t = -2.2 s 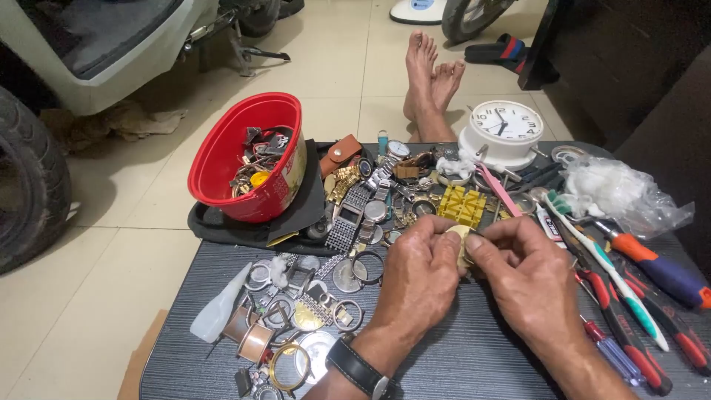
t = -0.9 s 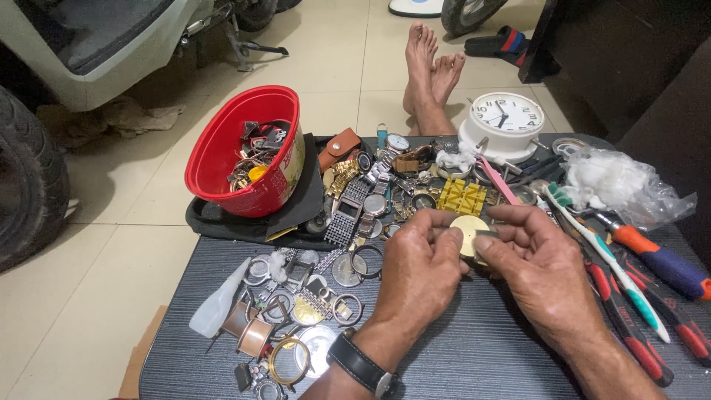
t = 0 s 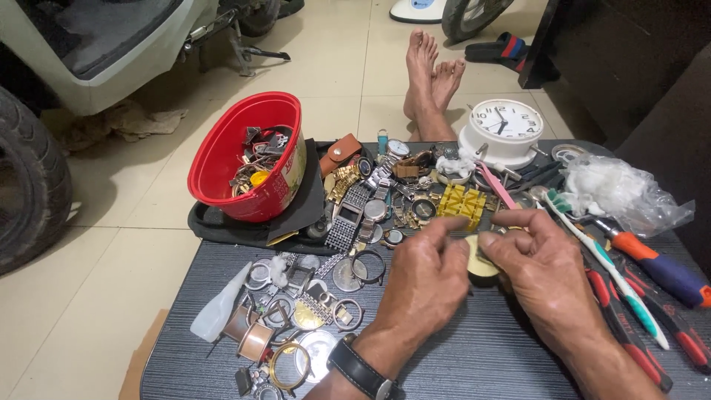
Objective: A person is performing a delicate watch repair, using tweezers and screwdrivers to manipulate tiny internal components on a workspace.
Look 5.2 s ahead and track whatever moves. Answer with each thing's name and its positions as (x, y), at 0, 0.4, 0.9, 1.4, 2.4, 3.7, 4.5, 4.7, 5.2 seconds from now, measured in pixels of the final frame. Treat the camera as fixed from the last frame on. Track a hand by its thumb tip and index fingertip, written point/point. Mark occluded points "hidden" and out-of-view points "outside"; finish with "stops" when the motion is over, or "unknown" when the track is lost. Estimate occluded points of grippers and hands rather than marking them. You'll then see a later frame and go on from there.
pale gold round watch dial: (480, 256) (470, 246) (483, 253) (482, 257) (480, 251) (467, 244) stops
small dark sandpaper scrap: (488, 254) (488, 252) (489, 249) (485, 249) (487, 248) hidden (472, 247) hidden hidden
left hand: (460, 247)/(468, 222) (454, 242)/(452, 208) (467, 245)/(464, 235) (462, 250)/(472, 245) (469, 246)/(465, 241) (457, 240)/(459, 231) (458, 242)/(469, 235) (455, 238)/(468, 235) (454, 240)/(463, 219)

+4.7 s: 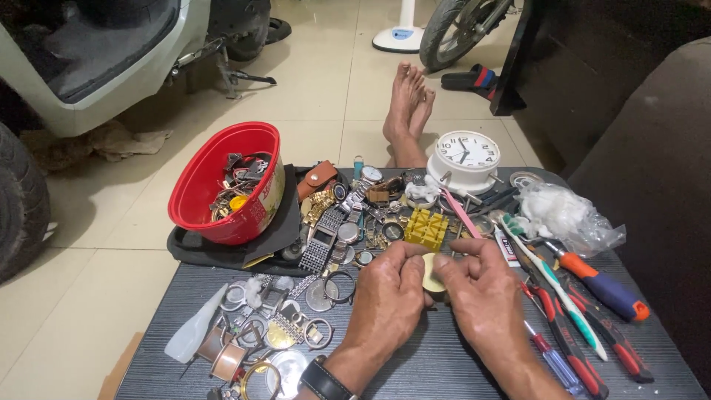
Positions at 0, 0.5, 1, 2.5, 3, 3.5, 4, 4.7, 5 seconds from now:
pale gold round watch dial: (434, 272) (432, 273) (422, 259) (431, 261) (433, 269) (428, 261) (435, 261) (431, 272) (442, 276)
left hand: (419, 263)/(432, 260) (418, 265)/(428, 245) (407, 262)/(411, 237) (407, 266)/(402, 232) (411, 268)/(407, 235) (403, 263)/(400, 233) (419, 265)/(432, 257) (417, 263)/(424, 258) (427, 274)/(440, 265)
right hand: (443, 265)/(453, 246) (442, 260)/(452, 243) (430, 270)/(440, 248) (426, 268)/(441, 239) (430, 263)/(441, 237) (433, 274)/(438, 245) (440, 278)/(446, 243) (432, 278)/(441, 241) (450, 259)/(456, 241)

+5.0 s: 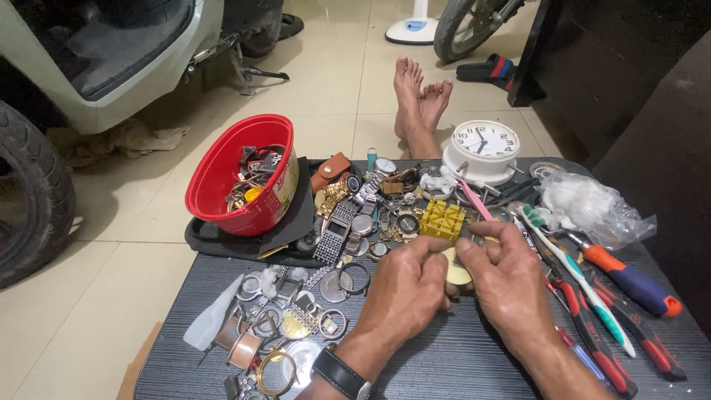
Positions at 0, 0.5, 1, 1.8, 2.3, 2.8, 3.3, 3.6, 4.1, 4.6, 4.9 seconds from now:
pale gold round watch dial: (455, 266) (447, 253) (446, 256) (451, 265) (448, 265) (447, 264) (449, 269) (453, 269) (444, 264) (440, 259) (454, 268)
left hand: (440, 262)/(454, 254) (430, 254)/(428, 229) (432, 255)/(439, 248) (434, 259)/(447, 251) (431, 254)/(432, 233) (427, 249)/(427, 229) (434, 256)/(435, 234) (436, 258)/(440, 241) (425, 253)/(427, 230) (428, 254)/(439, 245) (439, 259)/(444, 260)
right hand: (464, 248)/(470, 230) (448, 269)/(458, 235) (457, 260)/(463, 236) (463, 246)/(467, 233) (451, 250)/(453, 239) (455, 249)/(456, 236) (454, 251)/(461, 236) (462, 248)/(465, 235) (451, 263)/(453, 240) (450, 261)/(442, 247) (462, 246)/(465, 235)

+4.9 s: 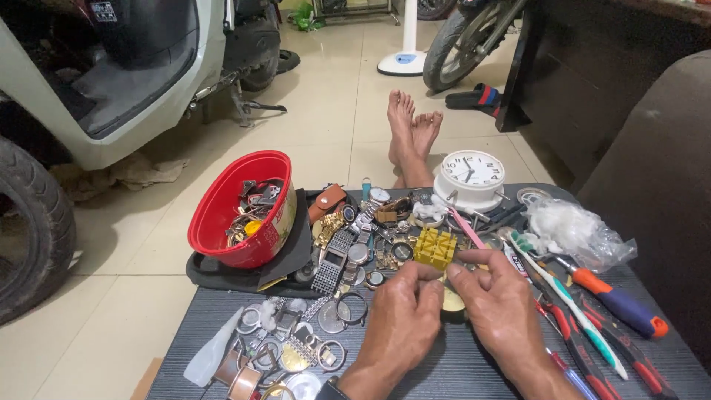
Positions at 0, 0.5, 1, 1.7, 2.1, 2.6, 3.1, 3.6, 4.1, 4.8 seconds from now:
pale gold round watch dial: (450, 294) (440, 287) (439, 286) (438, 281) (441, 287) (445, 293) (436, 282) (446, 291) (434, 281) (421, 272)
left hand: (435, 287)/(440, 287) (427, 280)/(434, 272) (427, 284)/(430, 262) (427, 283)/(431, 265) (430, 284)/(432, 276) (435, 287)/(437, 279) (422, 281)/(424, 256) (431, 285)/(433, 269) (420, 278)/(425, 258) (415, 271)/(412, 259)
right hand: (457, 273)/(460, 261) (446, 283)/(451, 273) (448, 290)/(444, 262) (449, 291)/(452, 262) (448, 287)/(453, 264) (451, 278)/(457, 256) (445, 291)/(452, 261) (454, 271)/(461, 256) (467, 267)/(472, 253) (500, 249)/(507, 223)

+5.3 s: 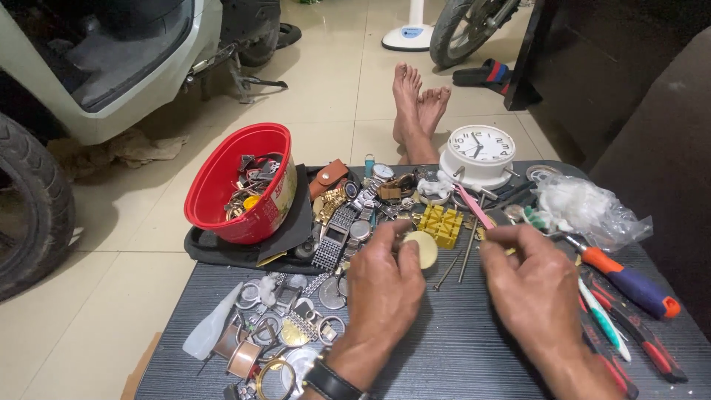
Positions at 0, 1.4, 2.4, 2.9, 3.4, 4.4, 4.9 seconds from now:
pale gold round watch dial: (420, 250) hidden hidden hidden hidden (350, 280) (359, 285)
left hand: (409, 248)/(409, 225) (386, 264)/(369, 260) (374, 252)/(373, 242) (385, 266)/(379, 243) (407, 269)/(402, 250) (363, 281)/(345, 269) (360, 285)/(343, 270)
right hand: (490, 252)/(490, 244) (457, 282)/(452, 262) (444, 265)/(450, 269) (466, 261)/(471, 233) (469, 259)/(481, 244) (448, 274)/(449, 265) (454, 270)/(455, 262)

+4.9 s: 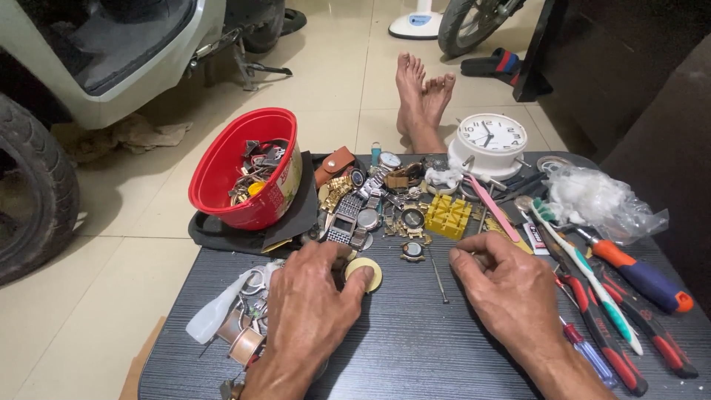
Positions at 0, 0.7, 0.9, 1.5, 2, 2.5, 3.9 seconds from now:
pale gold round watch dial: (363, 274) (371, 282) (372, 283) (374, 284) (368, 277) stops
black and yellow sandpaper sheet: (511, 237) (503, 236) (505, 237) (505, 239) (472, 250) (471, 248) (442, 238)
small white cotton wad: (446, 177) (482, 171) (503, 202) (503, 202) (503, 202) (504, 191) (441, 178)
left hand: (364, 274)/(347, 259) (369, 270)/(356, 256) (370, 271)/(356, 258) (372, 262)/(360, 252) (464, 255)/(446, 214) (460, 250)/(458, 249) (446, 248)/(444, 233)
right hand: (459, 261)/(461, 254) (497, 253)/(521, 243) (500, 253)/(524, 244) (522, 248)/(526, 252) (497, 243)/(496, 263) (518, 196)/(517, 196) (495, 261)/(495, 249)

